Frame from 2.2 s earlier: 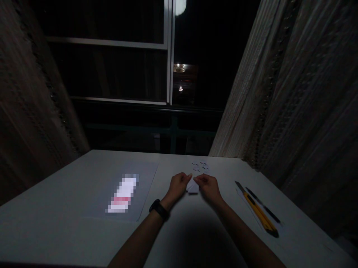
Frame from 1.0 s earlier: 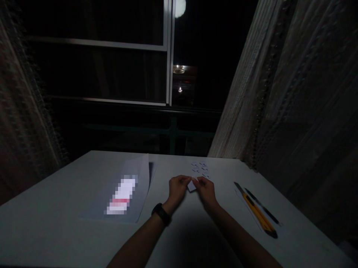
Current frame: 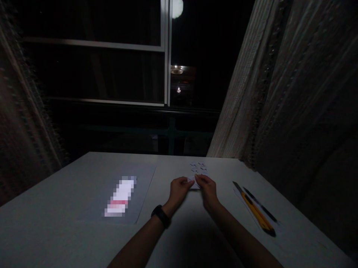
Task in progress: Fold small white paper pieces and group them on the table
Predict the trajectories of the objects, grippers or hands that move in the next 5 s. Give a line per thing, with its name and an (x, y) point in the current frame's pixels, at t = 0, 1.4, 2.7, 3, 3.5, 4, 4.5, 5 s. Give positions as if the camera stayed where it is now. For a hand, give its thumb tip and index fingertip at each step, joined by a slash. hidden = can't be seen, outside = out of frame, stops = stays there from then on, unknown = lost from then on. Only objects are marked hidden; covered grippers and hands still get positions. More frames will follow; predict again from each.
small white folded paper: (194, 184) (187, 181) (187, 184) (189, 184) (191, 185) stops
left hand: (194, 182)/(191, 185) (187, 177)/(182, 171) (190, 181)/(187, 178) (191, 180)/(187, 176) (193, 182)/(191, 178) (193, 181)/(191, 178) (193, 180)/(191, 176) (196, 183)/(192, 176)
right hand: (196, 177)/(196, 178) (194, 181)/(191, 178) (192, 185)/(188, 184) (192, 185)/(190, 184) (193, 181)/(193, 182) (193, 181)/(195, 182) (195, 176)/(197, 180) (195, 176)/(197, 180)

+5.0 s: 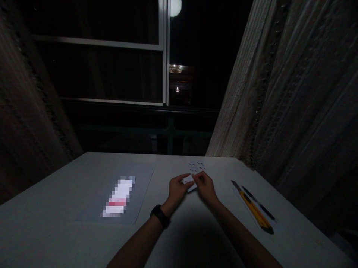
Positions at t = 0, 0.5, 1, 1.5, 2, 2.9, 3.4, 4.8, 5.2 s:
small white folded paper: (190, 182) (189, 182) (192, 184) (191, 190) stops
left hand: (195, 182)/(191, 175) (193, 181)/(189, 173) (191, 179)/(191, 176) (190, 178)/(190, 180) (190, 179)/(190, 184) (191, 182)/(191, 186) (192, 180)/(192, 182) (189, 181)/(191, 182) (190, 179)/(190, 186)
right hand: (194, 175)/(196, 180) (193, 177)/(194, 178) (192, 178)/(196, 178) (191, 182)/(194, 181) (189, 188)/(192, 180) (190, 188)/(192, 181) (192, 185)/(195, 179) (191, 180)/(193, 183) (192, 182)/(192, 184)

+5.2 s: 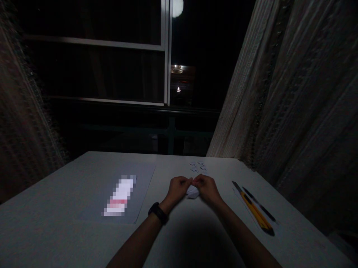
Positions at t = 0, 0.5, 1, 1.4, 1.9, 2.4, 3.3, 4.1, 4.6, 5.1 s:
small white folded paper: (192, 191) (192, 195) (193, 196) (190, 184) (191, 184) (191, 184) (191, 189) (192, 186) (193, 184) (191, 183)
left hand: (191, 179)/(191, 186) (190, 181)/(191, 186) (194, 184)/(193, 188) (188, 176)/(188, 180) (190, 177)/(190, 182) (189, 179)/(189, 180) (188, 181)/(188, 183) (191, 181)/(190, 183) (191, 179)/(190, 182) (188, 177)/(187, 179)
right hand: (193, 182)/(193, 184) (190, 190)/(193, 182) (193, 190)/(196, 183) (196, 182)/(196, 175) (193, 185)/(192, 178) (189, 189)/(188, 180) (189, 190)/(187, 185) (189, 194)/(190, 190) (189, 193)/(190, 191) (189, 185)/(189, 183)

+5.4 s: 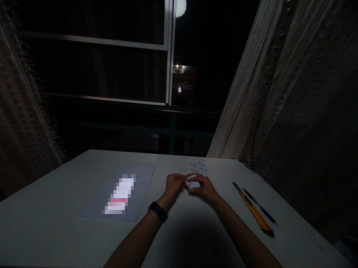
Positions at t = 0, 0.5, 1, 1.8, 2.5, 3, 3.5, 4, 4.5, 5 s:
right hand: (190, 192)/(188, 182) (191, 190)/(189, 187) (191, 187)/(191, 188) (190, 188)/(189, 187) (189, 190)/(191, 191) (191, 185)/(190, 185) (192, 182)/(192, 182) (191, 183)/(191, 179) (194, 181)/(193, 173) (195, 180)/(196, 174)

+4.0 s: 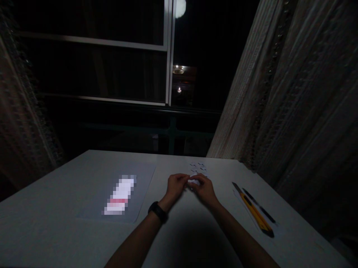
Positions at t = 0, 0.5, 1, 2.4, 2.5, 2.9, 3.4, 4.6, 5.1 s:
right hand: (189, 183)/(190, 180) (192, 181)/(191, 174) (193, 180)/(195, 174) (192, 179)/(193, 177) (192, 179)/(193, 177) (191, 179)/(193, 177) (192, 180)/(191, 176) (190, 181)/(190, 179) (191, 175)/(191, 184)

